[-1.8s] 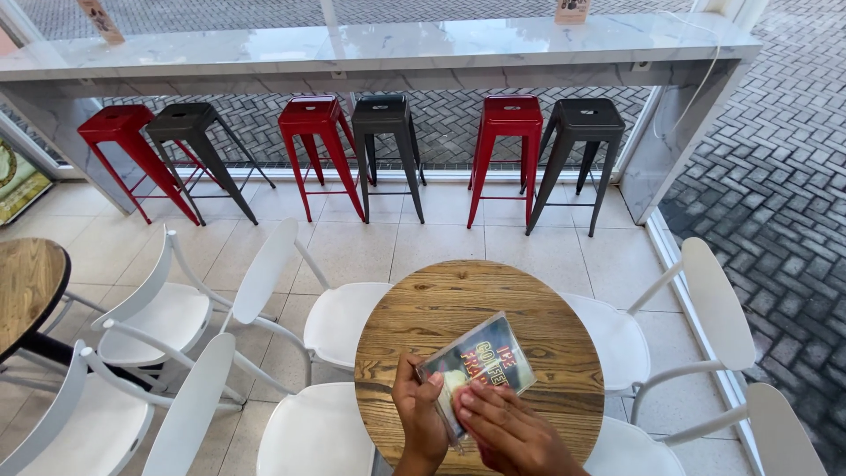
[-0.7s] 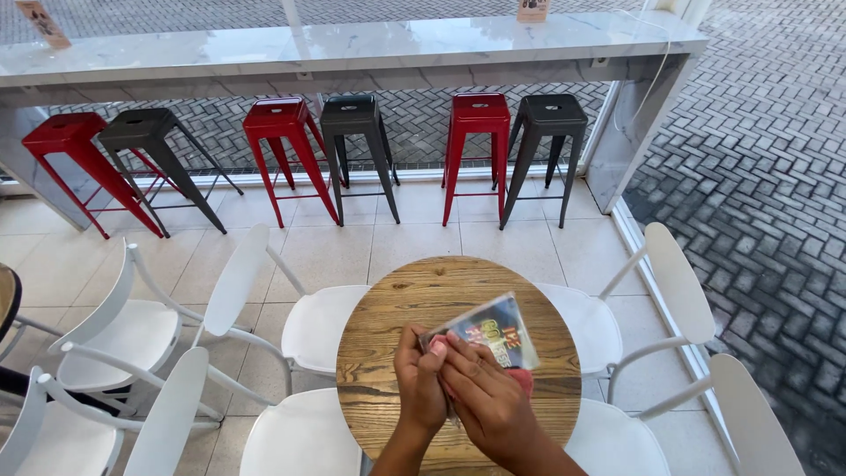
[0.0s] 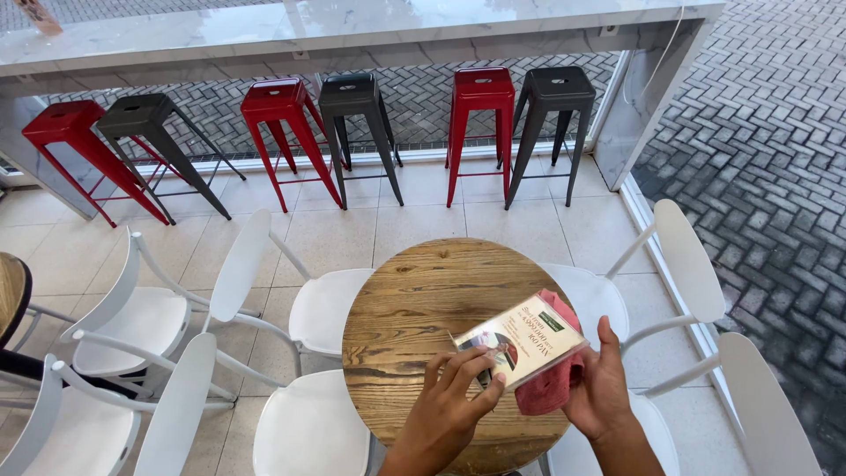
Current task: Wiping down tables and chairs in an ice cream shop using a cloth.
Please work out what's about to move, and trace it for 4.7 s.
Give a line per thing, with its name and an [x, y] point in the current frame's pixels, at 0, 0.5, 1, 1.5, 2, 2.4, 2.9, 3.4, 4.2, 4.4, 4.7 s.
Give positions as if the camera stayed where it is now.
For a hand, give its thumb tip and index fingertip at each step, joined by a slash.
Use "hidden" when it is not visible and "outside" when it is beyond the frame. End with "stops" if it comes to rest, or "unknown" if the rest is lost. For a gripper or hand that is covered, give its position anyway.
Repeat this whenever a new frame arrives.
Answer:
clear acrylic menu stand: [518, 344] [492, 351] [491, 346] [488, 342] [488, 362] [478, 357] [468, 347] [452, 338] [466, 356] [459, 332] [477, 361]
pink cleaning cloth: [549, 377] [539, 368] [552, 315] [483, 326] [504, 320] [507, 334] [501, 335] [490, 341] [487, 306] [457, 360] [508, 298]
left hand: [492, 398]/[500, 381] [437, 346]/[434, 316] [456, 347]/[444, 312] [456, 348]/[450, 320] [472, 352]/[472, 324] [450, 349]/[442, 309] [434, 343]/[423, 303] [418, 341]/[408, 302] [443, 348]/[439, 316] [417, 340]/[417, 313] [449, 346]/[451, 323]
right hand: [602, 325]/[546, 330] [551, 352]/[538, 333] [545, 346]/[549, 297] [471, 371]/[473, 327] [498, 358]/[495, 325] [512, 368]/[505, 343] [506, 373]/[493, 350] [498, 372]/[477, 350] [472, 343]/[457, 319] [466, 396]/[447, 378] [500, 337]/[492, 313]

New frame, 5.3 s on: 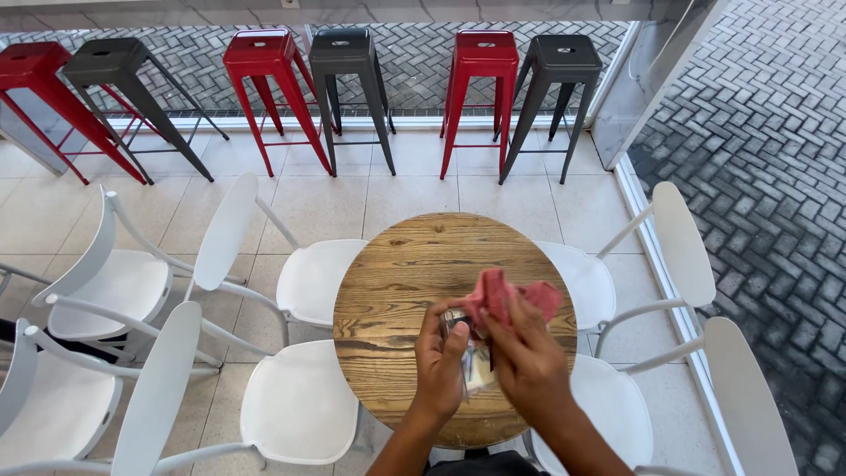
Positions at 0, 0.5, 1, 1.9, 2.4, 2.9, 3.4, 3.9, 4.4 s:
clear acrylic menu stand: [480, 346] [480, 347] [476, 346] [465, 327] [471, 333] [483, 351] [494, 324] [494, 314] [458, 288]
pink cleaning cloth: [506, 299] [509, 294] [522, 297] [474, 358] [462, 354] [469, 344] [530, 372] [499, 319] [477, 280]
left hand: [461, 324]/[466, 303] [457, 327]/[460, 308] [449, 327]/[453, 309] [423, 318]/[424, 296] [428, 324]/[429, 304] [445, 335]/[446, 321] [457, 294]/[465, 292] [486, 334]/[470, 322] [472, 313]/[454, 296]
right hand: [491, 333]/[482, 307] [501, 330]/[489, 306] [517, 335]/[506, 310] [482, 389]/[455, 368] [453, 391]/[437, 368] [460, 376]/[450, 348] [553, 343]/[527, 353] [513, 312]/[514, 327] [469, 287]/[470, 292]

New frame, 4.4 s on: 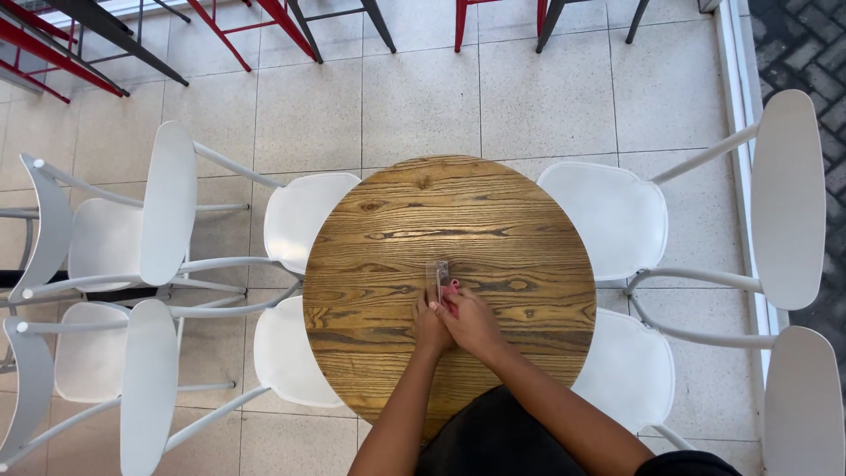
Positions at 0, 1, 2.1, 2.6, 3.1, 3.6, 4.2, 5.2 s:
pink cleaning cloth: [452, 291] [470, 384] outside outside outside outside outside outside
left hand: [454, 311]/[434, 284] [449, 366]/[453, 363] outside outside outside outside outside outside
right hand: [438, 307]/[444, 303] [479, 364]/[476, 375] outside outside outside outside outside outside

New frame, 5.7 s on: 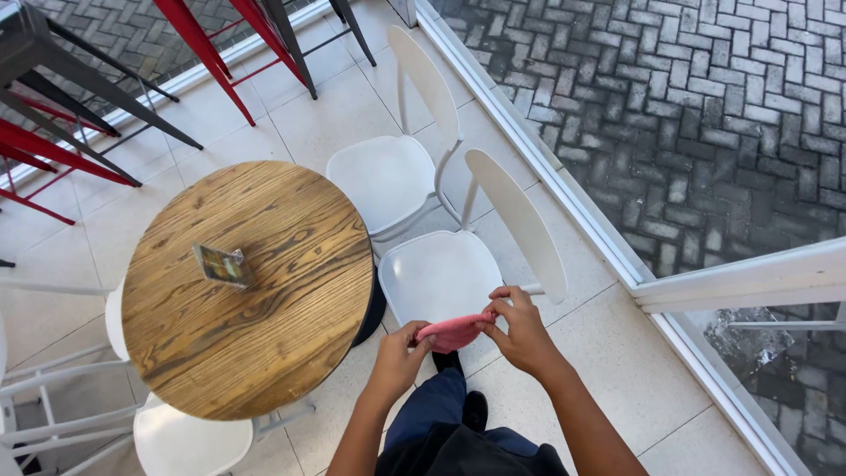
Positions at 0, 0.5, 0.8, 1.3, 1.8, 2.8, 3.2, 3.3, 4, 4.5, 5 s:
pink cleaning cloth: [452, 331] [453, 291] [458, 258] [434, 248] [461, 282] [468, 251] [413, 297] [436, 306] [410, 295] [445, 242] [462, 294]
left hand: [433, 337]/[434, 327] [440, 288]/[436, 289] [449, 283]/[437, 276] [416, 320]/[403, 325] [412, 319]/[405, 330] [413, 316]/[402, 321] [398, 328]/[391, 335] [400, 327]/[395, 331] [401, 322]/[399, 329] [419, 322]/[407, 331] [415, 320]/[406, 328]
right hand: [478, 323]/[488, 324] [461, 263]/[466, 267] [467, 248]/[473, 239] [415, 256]/[427, 238] [448, 300]/[449, 277] [447, 256]/[461, 240] [403, 318]/[395, 301] [426, 324]/[420, 307] [404, 316]/[394, 303] [423, 253]/[434, 235] [450, 312]/[450, 290]

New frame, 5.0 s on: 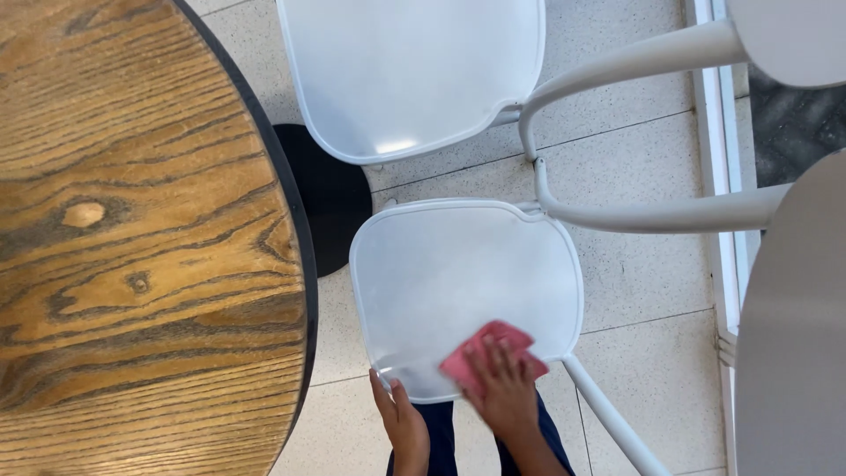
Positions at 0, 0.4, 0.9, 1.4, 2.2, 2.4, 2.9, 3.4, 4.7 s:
pink cleaning cloth: [493, 357] [421, 232] [534, 318] [391, 326] [377, 314] [464, 350] [431, 252] [523, 314] outside
left hand: [391, 383]/[372, 373] [391, 386]/[373, 372] [392, 380]/[372, 370] [372, 385]/[367, 375] [378, 373]/[367, 370] [420, 352]/[385, 330] [391, 356]/[359, 342] [387, 359]/[368, 346] outside
right hand: [459, 382]/[472, 340] [390, 260]/[406, 222] [492, 328]/[522, 296] [370, 360]/[362, 325] [361, 347]/[348, 314] [441, 378]/[441, 343] [404, 277]/[411, 247] [492, 325]/[500, 292] outside

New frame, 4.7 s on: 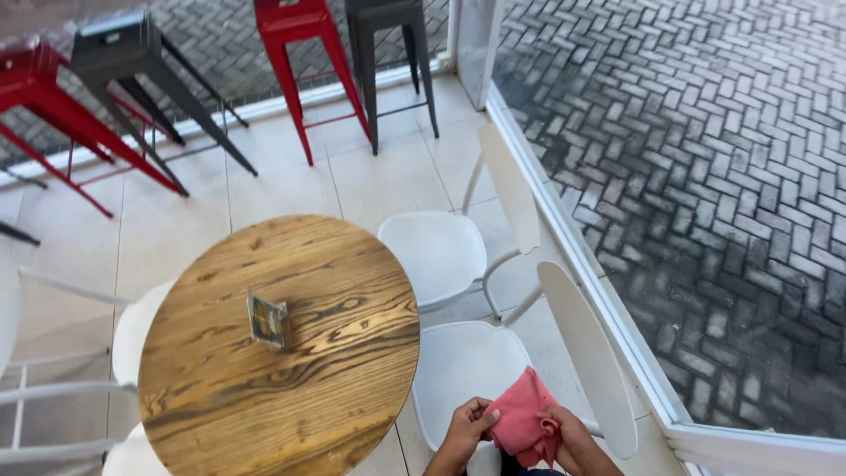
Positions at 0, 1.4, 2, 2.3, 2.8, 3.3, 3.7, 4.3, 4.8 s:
pink cleaning cloth: [525, 416] [569, 314] [557, 273] [606, 387] [563, 297] [576, 285] [600, 379] [592, 373] [554, 267]
left hand: [497, 416]/[498, 414] [620, 422]/[613, 425] [608, 407]/[592, 411] [602, 417]/[589, 420] [605, 424]/[597, 421] stops
right hand: [544, 418]/[533, 411] [584, 343]/[567, 330] [576, 304]/[560, 295] [633, 414]/[615, 413] [585, 328]/[566, 317] [595, 312]/[575, 308] [616, 413]/[594, 406] [613, 391]/[602, 384] [574, 291]/[554, 286]

